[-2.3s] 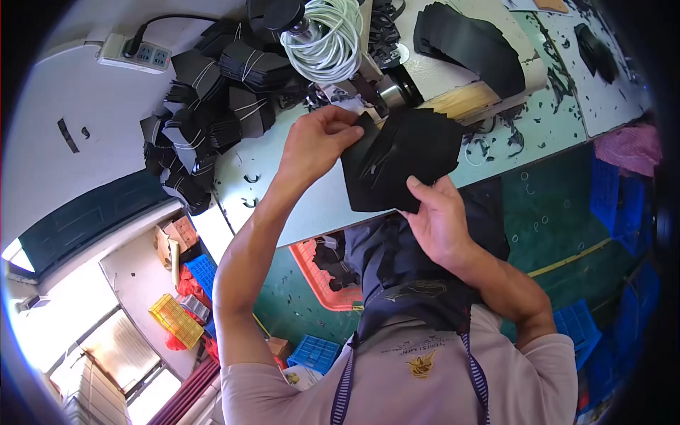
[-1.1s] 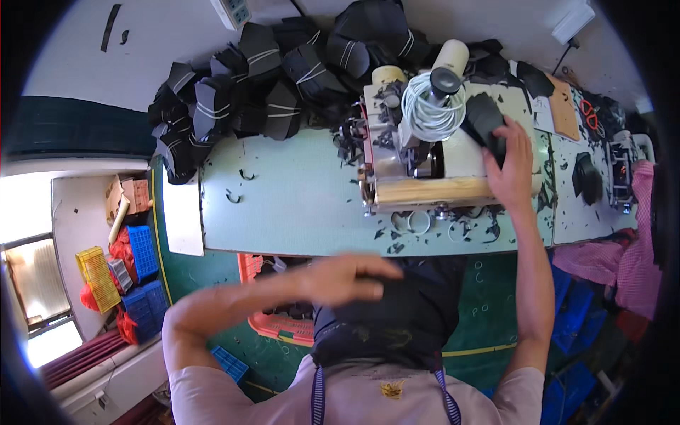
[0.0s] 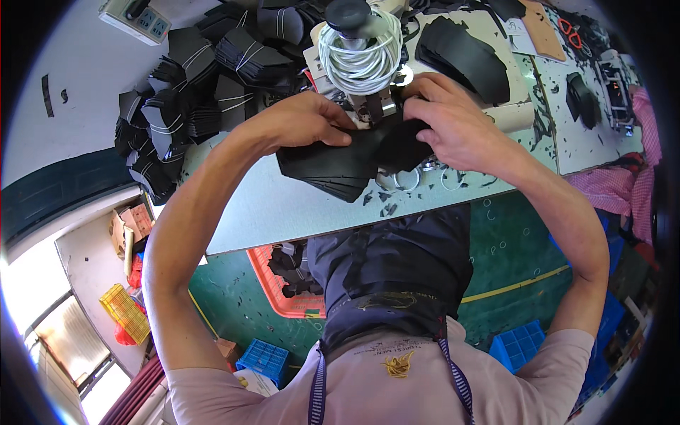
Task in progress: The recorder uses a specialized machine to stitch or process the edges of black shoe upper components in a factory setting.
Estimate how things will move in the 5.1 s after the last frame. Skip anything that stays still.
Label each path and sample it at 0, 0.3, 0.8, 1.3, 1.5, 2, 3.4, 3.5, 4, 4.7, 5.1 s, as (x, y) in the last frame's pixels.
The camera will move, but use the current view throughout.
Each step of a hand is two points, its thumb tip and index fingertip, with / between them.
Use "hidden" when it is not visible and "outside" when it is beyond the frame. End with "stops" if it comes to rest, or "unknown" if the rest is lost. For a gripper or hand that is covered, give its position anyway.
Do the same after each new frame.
stack of black shoe upper pieces: (356, 157) (354, 155) (358, 153) (354, 154) (369, 148) (379, 148) (447, 200) (453, 195) (484, 77) (494, 74) (495, 90)
stack of black shoe upper pieces: (464, 56) (464, 56) (464, 56) (464, 56) (464, 56) (464, 56) (464, 56) (464, 56) (464, 56) (511, 89) (493, 128)
left hand: (351, 138)/(347, 135) (355, 137)/(350, 131) (342, 145)/(339, 134) (342, 141)/(341, 132) (343, 147)/(344, 135) (341, 142)/(337, 135) (396, 159)/(417, 169) (437, 159)/(455, 158) (461, 72)/(461, 73) (478, 82)/(476, 49) (491, 115)/(471, 72)
right hand: (423, 132)/(410, 118) (425, 125)/(409, 110) (434, 133)/(417, 113) (443, 136)/(422, 112) (431, 132)/(408, 108) (443, 141)/(424, 117) (477, 183)/(446, 182) (484, 180)/(449, 167) (476, 54)/(470, 30) (499, 45)/(487, 41) (451, 190)/(455, 187)

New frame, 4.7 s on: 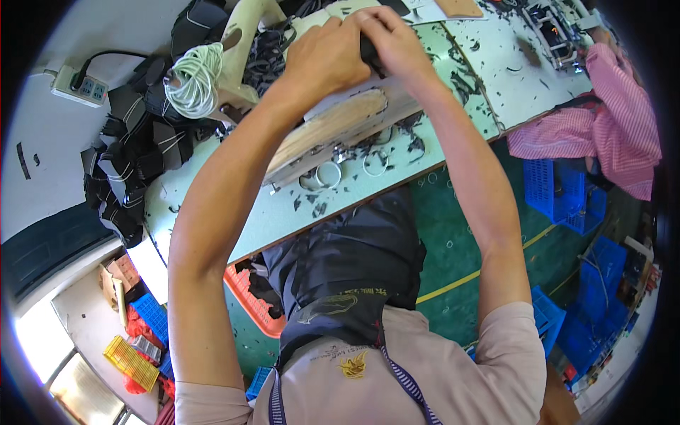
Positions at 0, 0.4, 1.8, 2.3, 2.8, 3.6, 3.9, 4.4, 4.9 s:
stack of black shoe upper pieces: (370, 48) (363, 61) (257, 253) hidden hidden hidden hidden hidden hidden
stack of black shoe upper pieces: (370, 53) (341, 97) (253, 255) hidden hidden hidden hidden hidden hidden
stack of dark grey shoe upper pieces: hidden hidden hidden hidden (194, 24) (259, 249) (257, 243) (274, 249) (279, 249)
stack of dark grey shoe upper pieces: hidden hidden hidden hidden (195, 24) (258, 250) (256, 244) (273, 250) (277, 250)
white rubber band: (375, 163) (369, 164) (246, 269) hidden hidden hidden hidden hidden hidden
white rubber band: hidden hidden hidden hidden (195, 25) (256, 247) (258, 241) (278, 242) (282, 241)
left hand: (351, 61)/(346, 31) (360, 87)/(339, 55) (270, 278)/(256, 247) (179, 162)/(171, 144) (197, 39)/(171, 24) (256, 259)/(257, 234) (255, 252)/(264, 223) (269, 257)/(284, 236) (275, 254)/(287, 231)
right hand: (362, 18)/(358, 19) (374, 176)/(376, 172) (268, 300)/(242, 259) (290, 251)/(286, 231) (318, 242)/(318, 229) (284, 246)/(279, 240) (281, 244)/(286, 244) (304, 245)/(304, 241) (307, 253)/(305, 246)

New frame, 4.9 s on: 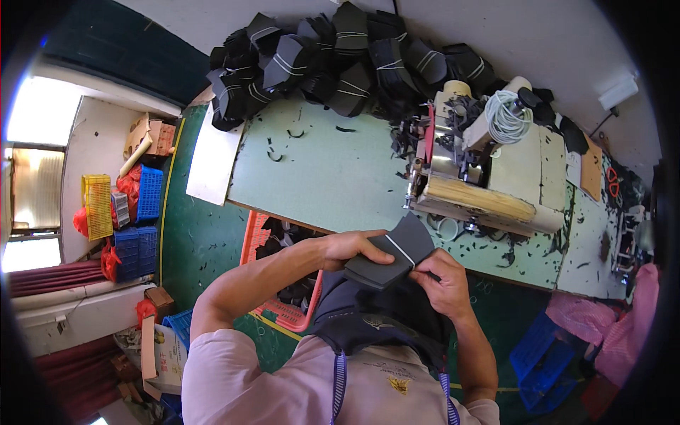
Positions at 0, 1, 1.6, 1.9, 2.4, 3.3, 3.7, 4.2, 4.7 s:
stack of dark grey shoe upper pieces: (391, 254) (369, 213) (365, 209) (368, 211) (370, 218) (377, 178) (376, 211) (392, 196) (434, 199)
stack of dark grey shoe upper pieces: (391, 254) (368, 208) (356, 204) (357, 206) (359, 216) (329, 181) (416, 183) stops
left hand: (394, 257)/(399, 245) (354, 214)/(371, 210) (344, 209)/(364, 209) (350, 214)/(365, 211) (360, 229)/(362, 205) (331, 173)/(317, 165) (317, 175)/(337, 162) (395, 193)/(390, 150) (442, 176)/(435, 167)
right hand: (411, 275)/(417, 270) (458, 233)/(462, 238) (457, 237)/(467, 234) (409, 225)/(411, 216) (373, 214)/(392, 197) (370, 177)/(395, 166) (388, 191)/(373, 193) (408, 212)/(388, 202) (446, 219)/(447, 206)

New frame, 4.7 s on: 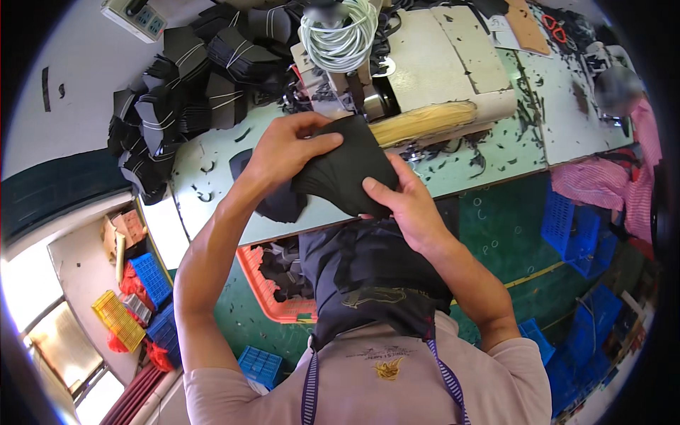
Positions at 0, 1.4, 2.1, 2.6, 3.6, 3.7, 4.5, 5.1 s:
stack of dark grey shoe upper pieces: (345, 165) (363, 156) (369, 154) (373, 153) (384, 161) (368, 164) (333, 188) (348, 167)
left hand: (337, 138)/(332, 128) (344, 128)/(333, 123) (338, 130)/(333, 122) (338, 129)/(331, 129) (349, 171)/(341, 149) (349, 186)/(337, 156) (337, 147)/(327, 135) (334, 132)/(335, 128)
right hand: (366, 180)/(365, 161) (389, 170)/(387, 154) (395, 171)/(394, 152) (401, 170)/(401, 150) (395, 190)/(390, 166) (376, 200)/(374, 171) (346, 184)/(327, 180) (361, 166)/(343, 162)

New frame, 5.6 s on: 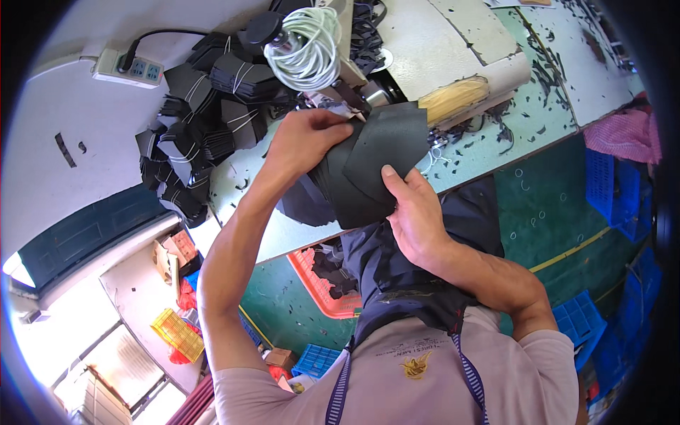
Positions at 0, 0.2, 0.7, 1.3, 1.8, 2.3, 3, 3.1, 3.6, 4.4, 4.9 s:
stack of dark grey shoe upper pieces: (372, 161) (374, 155) (377, 157) (388, 149) (385, 156) (395, 148) (406, 145) (391, 173) (398, 295) (345, 173) (341, 157)
left hand: (348, 127)/(345, 121) (348, 128)/(344, 121) (347, 128)/(345, 121) (344, 126)/(343, 122) (345, 133)/(343, 121) (349, 127)/(346, 118) (334, 134)/(334, 139) (329, 158)/(330, 145) (385, 289)/(388, 253) (347, 155)/(349, 141) (340, 136)/(342, 131)
right hand: (390, 164)/(374, 156) (393, 161)/(383, 148) (393, 163)/(391, 143) (398, 161)/(401, 147) (400, 171)/(398, 149) (405, 169)/(405, 150) (403, 181)/(398, 164) (407, 205)/(391, 188) (398, 273)/(391, 264) (388, 144)/(388, 141) (422, 109)/(399, 82)

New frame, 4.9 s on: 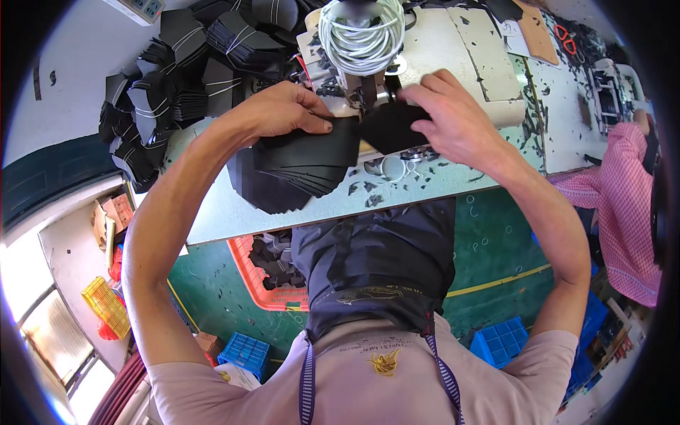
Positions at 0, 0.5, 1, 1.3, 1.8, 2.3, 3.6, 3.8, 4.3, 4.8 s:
stack of dark grey shoe upper pieces: (324, 149) (321, 147) (346, 141) (348, 139) (359, 140) (364, 134) (390, 130) (418, 125) (462, 67) (462, 67)
stack of dark grey shoe upper pieces: (266, 188) (266, 188) (266, 188) (266, 188) (266, 188) (266, 188) (266, 188) (266, 188) (282, 164) (279, 186)
left hand: (329, 127)/(330, 123) (330, 125)/(329, 119) (337, 128)/(337, 118) (334, 124)/(334, 116) (334, 133)/(336, 123) (336, 129)/(335, 120) (343, 116)/(330, 122) (263, 144)/(255, 142) (297, 173)/(239, 169) (273, 206)/(268, 184)
right hand: (418, 123)/(405, 91) (423, 121)/(410, 106) (420, 119)/(404, 102) (425, 121)/(411, 102) (421, 121)/(403, 99) (423, 121)/(403, 98) (425, 122)/(404, 101) (452, 125)/(436, 98) (438, 125)/(447, 95) (299, 184)/(283, 146)

